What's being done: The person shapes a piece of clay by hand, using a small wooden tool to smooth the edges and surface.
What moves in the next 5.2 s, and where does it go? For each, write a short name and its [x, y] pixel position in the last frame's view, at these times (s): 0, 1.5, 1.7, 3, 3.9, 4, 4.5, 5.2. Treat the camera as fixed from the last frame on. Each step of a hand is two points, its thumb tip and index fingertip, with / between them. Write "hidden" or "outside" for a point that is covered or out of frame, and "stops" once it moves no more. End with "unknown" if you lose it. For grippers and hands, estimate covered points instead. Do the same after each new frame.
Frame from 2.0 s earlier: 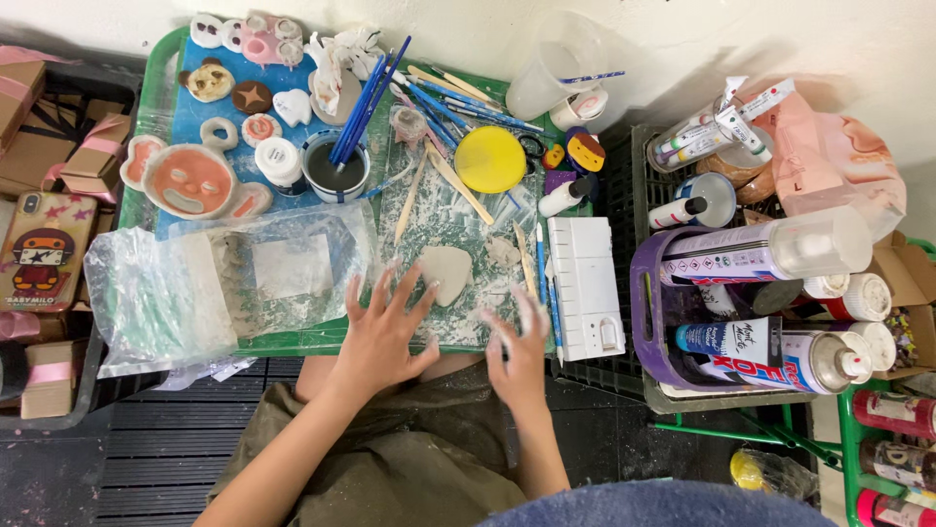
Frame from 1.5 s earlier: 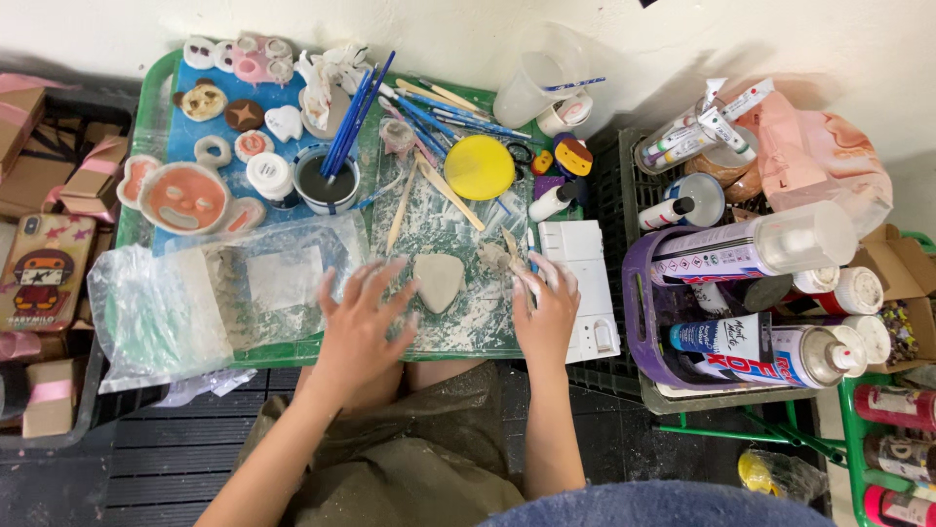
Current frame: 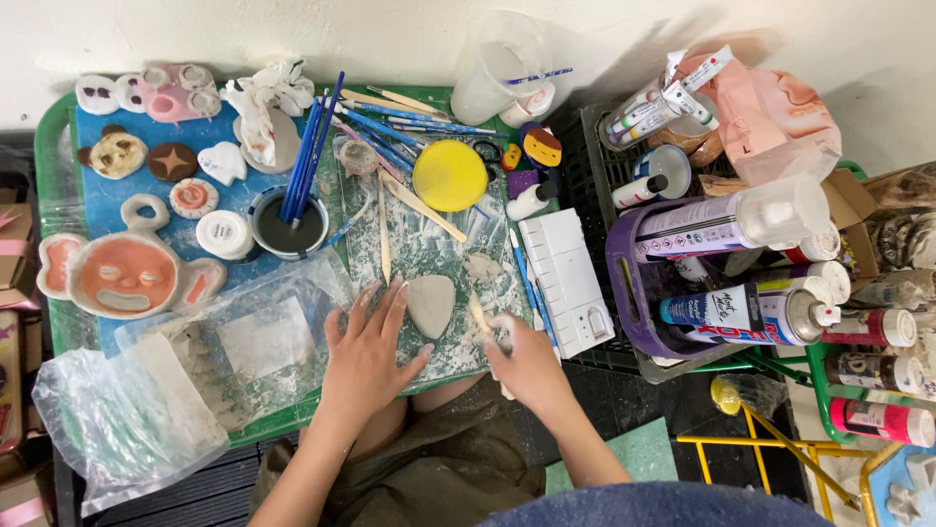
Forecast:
small wooden sculpting tool: [490, 347] [483, 319] [480, 329] [498, 330] [505, 337] [506, 341] [499, 317] [471, 352]
left hand: [425, 349]/[400, 289] [428, 346]/[403, 286] [428, 348]/[404, 287] [471, 379]/[455, 321] [461, 396]/[452, 336] [446, 381]/[433, 328] [415, 351]/[402, 299] [415, 353]/[397, 300]
right hand: [486, 346]/[489, 327] [477, 325]/[481, 301] [472, 327]/[473, 302] [489, 332]/[487, 309] [491, 336]/[488, 314] [491, 338]/[490, 316] [486, 312]/[483, 290] [458, 341]/[463, 315]

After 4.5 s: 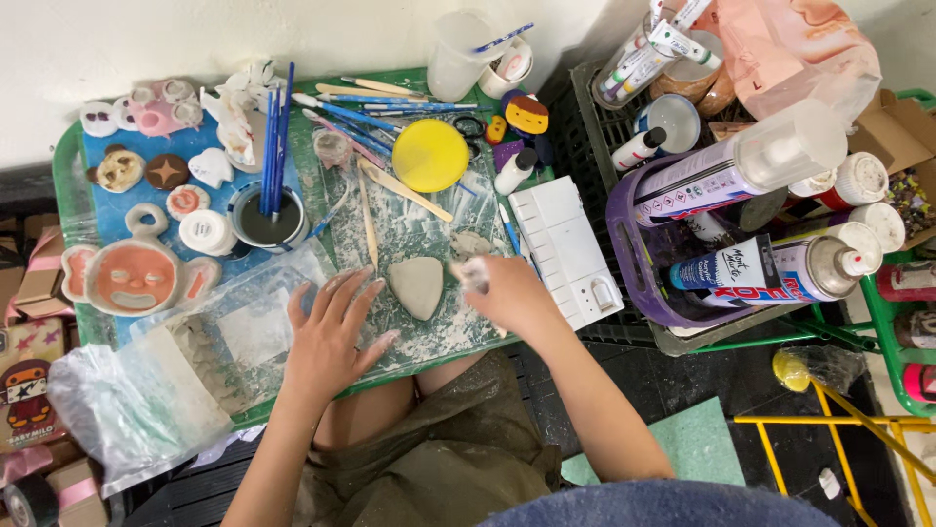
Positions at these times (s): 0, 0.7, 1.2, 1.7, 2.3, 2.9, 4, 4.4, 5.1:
small wooden sculpting tool: [477, 299] [451, 334] [508, 343] [468, 265] [352, 235] [349, 257] hidden hidden [502, 271]
left hand: [392, 336]/[374, 284] [391, 338]/[370, 285] [384, 334]/[366, 283] [363, 321]/[348, 280] [353, 312]/[333, 271] [340, 307]/[304, 260] [360, 319]/[345, 276] [361, 317]/[348, 274] [404, 332]/[386, 288]
right hand: [467, 294]/[467, 272] [439, 325]/[447, 299] [497, 333]/[499, 302] [458, 271]/[440, 257] [370, 264]/[368, 266] [385, 291]/[380, 290] [420, 362]/[414, 333] [427, 362]/[423, 332] [494, 304]/[501, 260]

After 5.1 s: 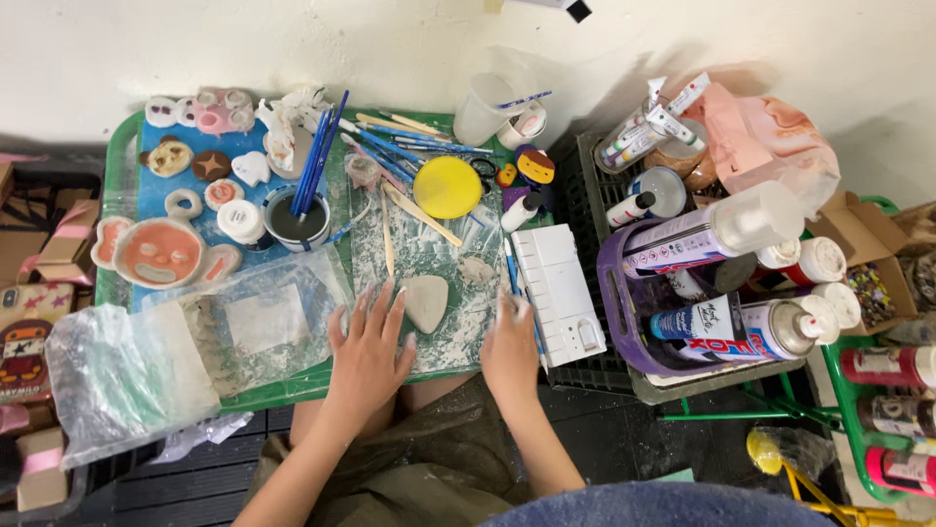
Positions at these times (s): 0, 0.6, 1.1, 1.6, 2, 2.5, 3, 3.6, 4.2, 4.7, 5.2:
left hand: [408, 339]/[398, 294] [449, 348]/[435, 298] [450, 337]/[435, 288] [434, 336]/[419, 293] [429, 350]/[414, 317] [387, 331]/[370, 293] [378, 330]/[363, 287] stops
right hand: [494, 326]/[505, 287] [482, 311]/[488, 287] [482, 313]/[484, 294] [482, 312]/[481, 296] [483, 312]/[481, 297] [414, 326]/[421, 283] [410, 323]/[405, 291] [415, 323]/[405, 307] [420, 318]/[417, 322] [428, 302]/[412, 297] [435, 314]/[429, 330]

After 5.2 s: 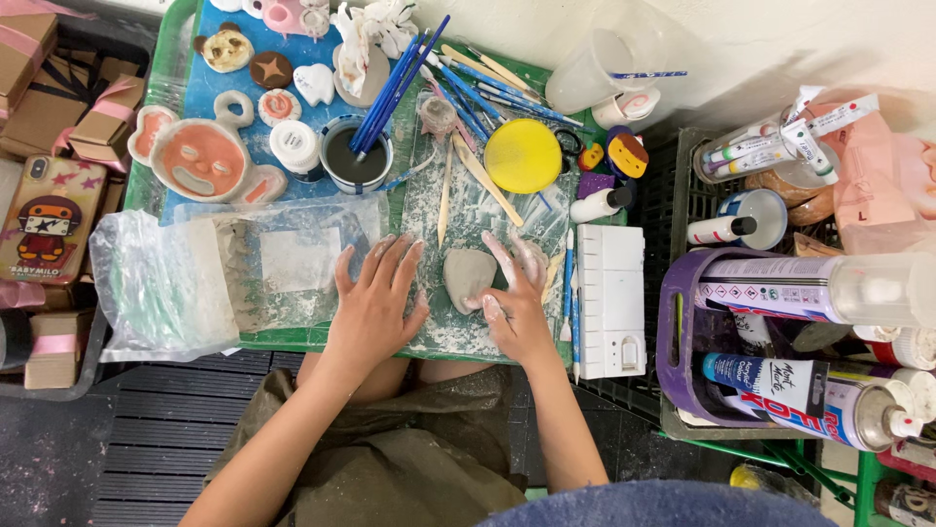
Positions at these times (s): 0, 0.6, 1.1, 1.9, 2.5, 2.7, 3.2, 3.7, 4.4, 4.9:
right hand: [486, 297]/[471, 309] [488, 301]/[467, 309] [500, 312]/[486, 287] [499, 310]/[484, 288] [503, 305]/[488, 282] [490, 319]/[475, 295] [473, 308]/[457, 291] [495, 306]/[479, 307] [503, 293]/[486, 277] [496, 294]/[482, 276]

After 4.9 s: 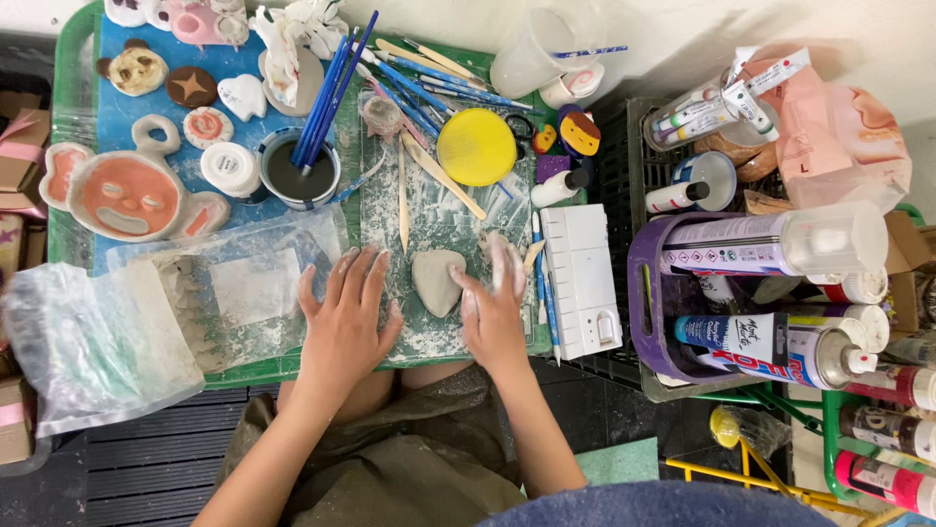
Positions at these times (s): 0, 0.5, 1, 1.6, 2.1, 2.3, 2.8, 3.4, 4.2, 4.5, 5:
right hand: [468, 291]/[452, 275] [494, 263]/[499, 248] [488, 272]/[500, 274] [460, 326]/[443, 308] [476, 320]/[458, 300] [466, 330]/[448, 309] [475, 318]/[451, 301] [486, 314]/[458, 292] [475, 323]/[450, 309] [528, 287]/[510, 267] [499, 278]/[489, 263]

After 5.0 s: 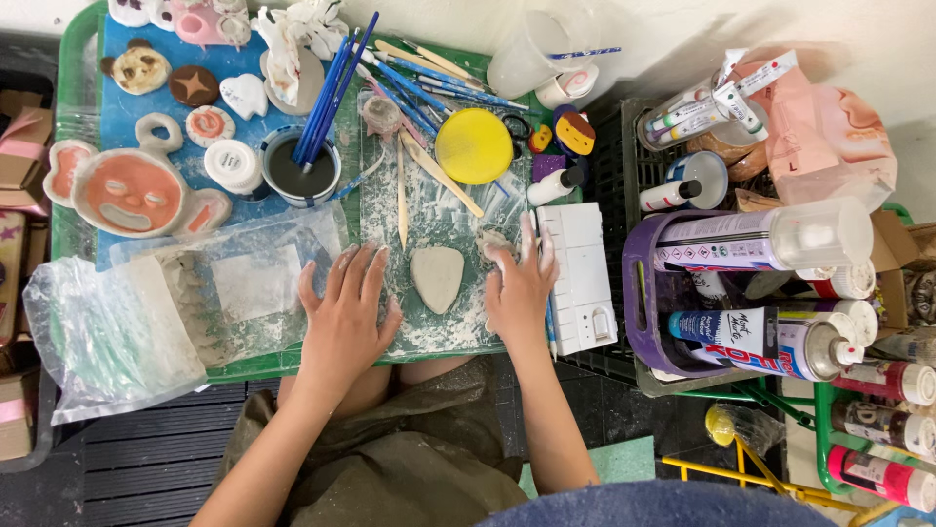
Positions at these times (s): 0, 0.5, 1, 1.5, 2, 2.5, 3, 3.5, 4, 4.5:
right hand: [498, 273]/[488, 258] [515, 279]/[500, 270] [472, 310]/[450, 295] [471, 315]/[449, 301] [509, 267]/[498, 246] [499, 280]/[486, 272] [473, 306]/[451, 286] [469, 305]/[450, 278] [465, 327]/[444, 314] [466, 325]/[443, 323]

